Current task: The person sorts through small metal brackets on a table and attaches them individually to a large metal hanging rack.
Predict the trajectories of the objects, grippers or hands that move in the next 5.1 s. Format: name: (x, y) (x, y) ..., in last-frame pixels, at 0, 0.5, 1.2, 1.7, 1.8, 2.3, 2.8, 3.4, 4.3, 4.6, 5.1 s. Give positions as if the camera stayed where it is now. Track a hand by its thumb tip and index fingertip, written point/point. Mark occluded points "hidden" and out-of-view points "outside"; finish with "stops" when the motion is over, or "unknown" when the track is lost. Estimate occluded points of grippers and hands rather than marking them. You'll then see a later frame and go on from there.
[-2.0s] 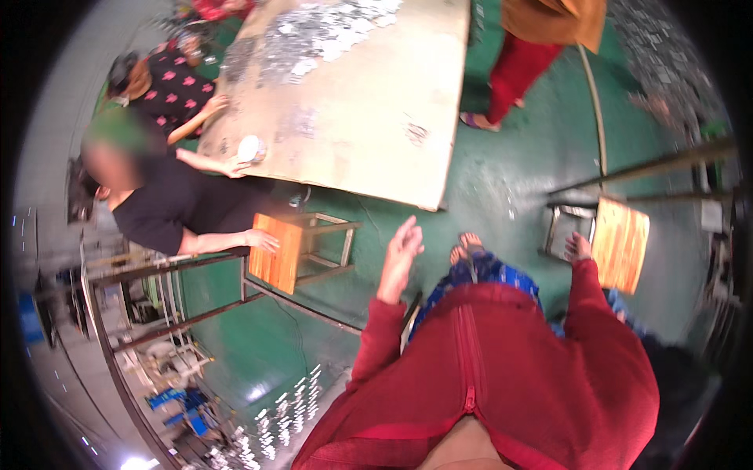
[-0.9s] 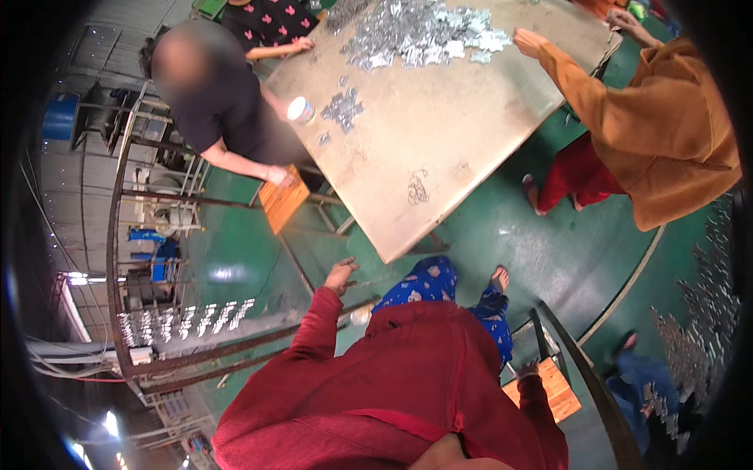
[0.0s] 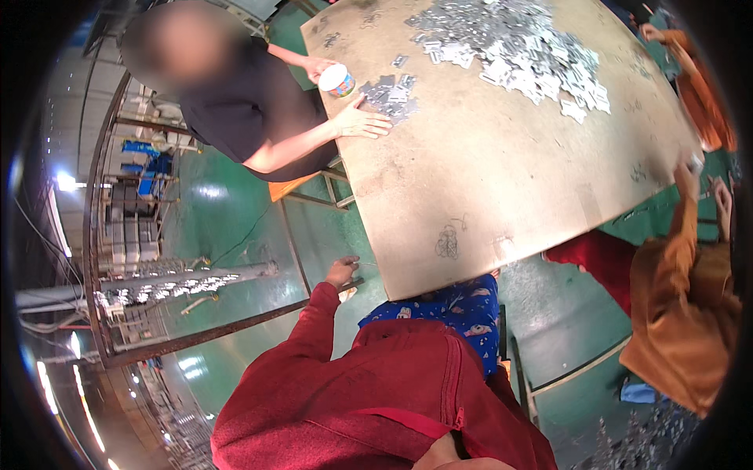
wooden-top metal stool: hidden hidden hidden (451, 374) (452, 375) (457, 368) (462, 352) hidden hidden hidden hidden
left hand: (356, 264)/(355, 256) (366, 282)/(363, 281) (462, 343)/(459, 336) (490, 335)/(487, 328) (492, 335)/(489, 328) (492, 335)/(490, 329) (428, 338)/(420, 329) (377, 183)/(357, 188) (375, 190)/(357, 193) stops
right hand: (498, 352)/(499, 348) (596, 245)/(592, 240) (651, 97)/(648, 93) (662, 89)/(663, 88) (651, 98)/(650, 95) (560, 165)/(544, 159) (539, 155)/(530, 133) (535, 152)/(528, 134) (518, 107)/(506, 84) (440, 29)/(438, 13) (411, 33)/(406, 20)

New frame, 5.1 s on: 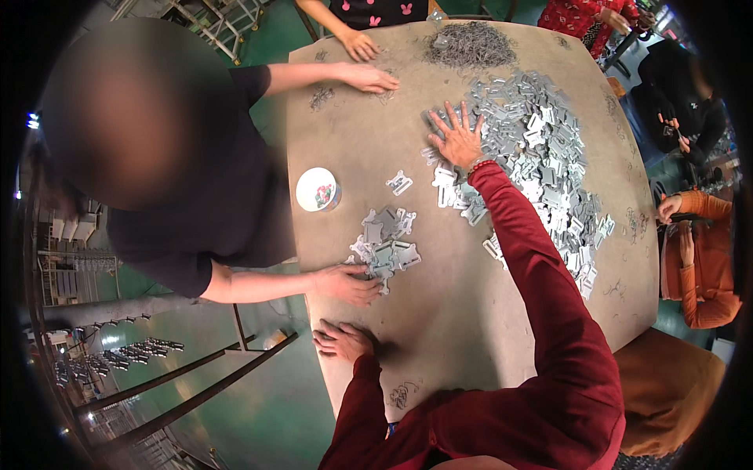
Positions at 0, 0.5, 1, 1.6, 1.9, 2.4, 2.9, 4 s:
tangled clump of wire hooks: (469, 46) (469, 46) (469, 46) (474, 53) (455, 49) (450, 55) (450, 56) (456, 92)
left hand: (342, 322)/(321, 319) (342, 325)/(321, 323) (347, 305)/(325, 298) (386, 94)/(399, 82) (377, 74)/(388, 66) (375, 88)/(382, 85) (385, 73)/(392, 63) (347, 321)/(326, 316)
right hand: (435, 136)/(437, 112) (467, 89)/(481, 78) (521, 45)/(525, 54) (509, 46)/(515, 42) (498, 42)/(503, 36) (484, 46)/(486, 51) (489, 49)/(490, 54) (500, 125)/(510, 97)

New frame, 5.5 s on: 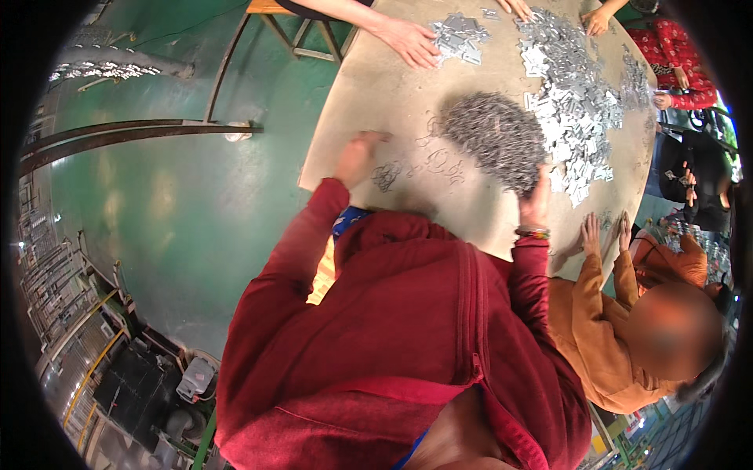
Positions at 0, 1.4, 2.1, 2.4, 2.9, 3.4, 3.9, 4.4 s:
tangled clump of wire hooks: (494, 139) (490, 148) (493, 154) (500, 150) (487, 137) (508, 132) (540, 128) (514, 139)
left hand: (369, 151)/(383, 133) (430, 119)/(425, 116) (449, 130)/(456, 122) (443, 118)/(447, 120) (446, 122)/(454, 127) (406, 133)/(416, 136) (422, 140)/(429, 127) (418, 131)/(425, 119)
right hand: (540, 163)/(531, 155) (527, 170)/(530, 163) (527, 176)/(532, 176) (539, 172)/(544, 177) (522, 161)/(533, 164) (514, 142)/(528, 140) (546, 143)/(562, 151) (517, 140)/(532, 136)

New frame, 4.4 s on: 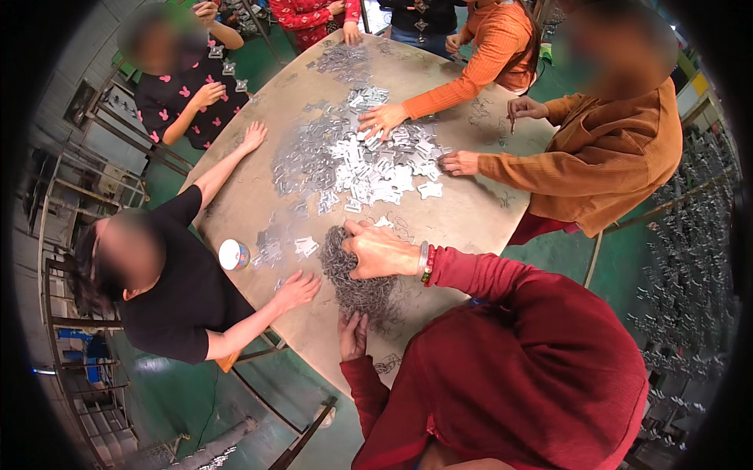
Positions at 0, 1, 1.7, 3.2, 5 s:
tangled clump of wire hooks: (356, 273) (355, 259) (357, 264) (361, 254) (360, 242)
left hand: (355, 315)/(348, 303) (366, 302)/(350, 291) (367, 302)/(351, 289) (380, 293)/(361, 272) (388, 287)/(366, 269)
right hand: (357, 271)/(358, 252) (359, 240)/(369, 223) (358, 256)/(364, 239) (364, 243)/(366, 225) (355, 244)/(353, 222)

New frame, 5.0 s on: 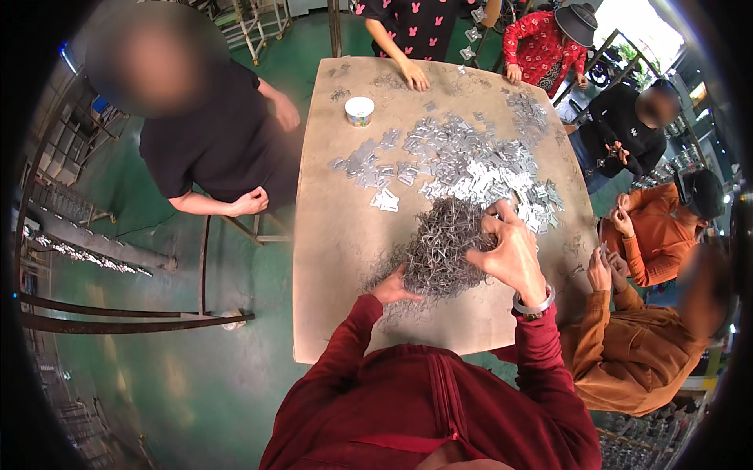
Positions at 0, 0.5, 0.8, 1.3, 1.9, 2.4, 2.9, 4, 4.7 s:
tangled clump of wire hooks: (447, 247) (446, 246) (447, 243) (455, 250) (461, 231) (481, 207) (448, 70) hidden (422, 107)
left hand: (412, 293)/(409, 264) (401, 296)/(402, 268) (404, 293)/(401, 265) (411, 297)/(410, 265) (437, 281)/(434, 240) (387, 289)/(391, 275) (352, 288)/(343, 276) (348, 286)/(338, 270) (459, 281)/(456, 279)
right hand: (478, 252)/(490, 237) (475, 249)/(484, 235) (478, 248)/(488, 234) (478, 250)/(490, 239) (508, 220)/(525, 209) (513, 195)/(528, 178) (491, 42)/(503, 33) (501, 135)/(502, 131) (512, 350)/(515, 346)

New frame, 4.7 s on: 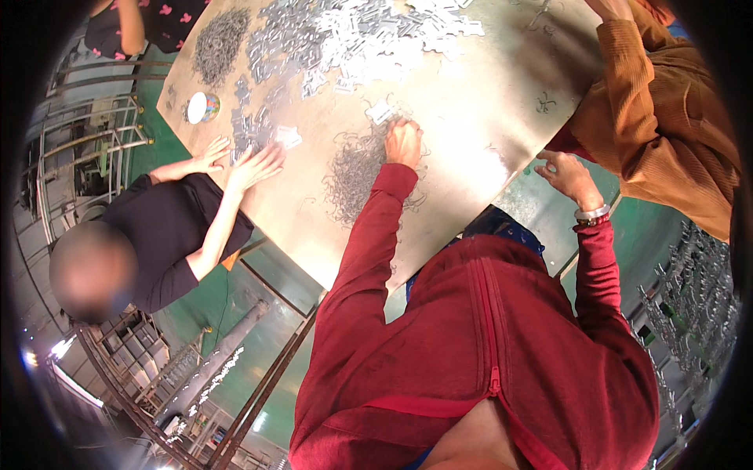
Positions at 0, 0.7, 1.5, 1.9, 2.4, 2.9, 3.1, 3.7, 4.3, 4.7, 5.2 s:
flat silver metal bracket: (471, 26) (449, 69) (435, 146) (426, 163) (416, 169) (390, 192) (366, 203) (360, 221) (396, 197) (413, 178) (506, 140)
flat silver metal bracket: (379, 113) (379, 113) (379, 113) (379, 113) (379, 113) (379, 113) (379, 113) (373, 108) (388, 136) (413, 114) (524, 101)
small wire hook: hidden hidden (402, 146) (417, 139) (411, 150) (387, 165) (381, 174) (366, 200) (391, 161) (412, 145) (522, 124)
left hand: (422, 133)/(418, 132) (385, 150)/(378, 147) (398, 147)/(397, 144) (413, 138)/(416, 136) (403, 151)/(414, 148) (379, 165)/(386, 161) (372, 183)/(374, 179) (362, 206)/(360, 203) (392, 166)/(390, 164) (408, 149)/(398, 141) (460, 139)/(457, 135)
right hand: (538, 169)/(541, 157) (450, 75)/(469, 63) (440, 130)/(430, 119) (432, 145)/(422, 136) (428, 153)/(417, 145) (402, 170)/(389, 159) (400, 117)/(391, 102) (376, 118)/(371, 108) (394, 150)/(371, 125) (423, 120)/(415, 99) (533, 106)/(531, 89)

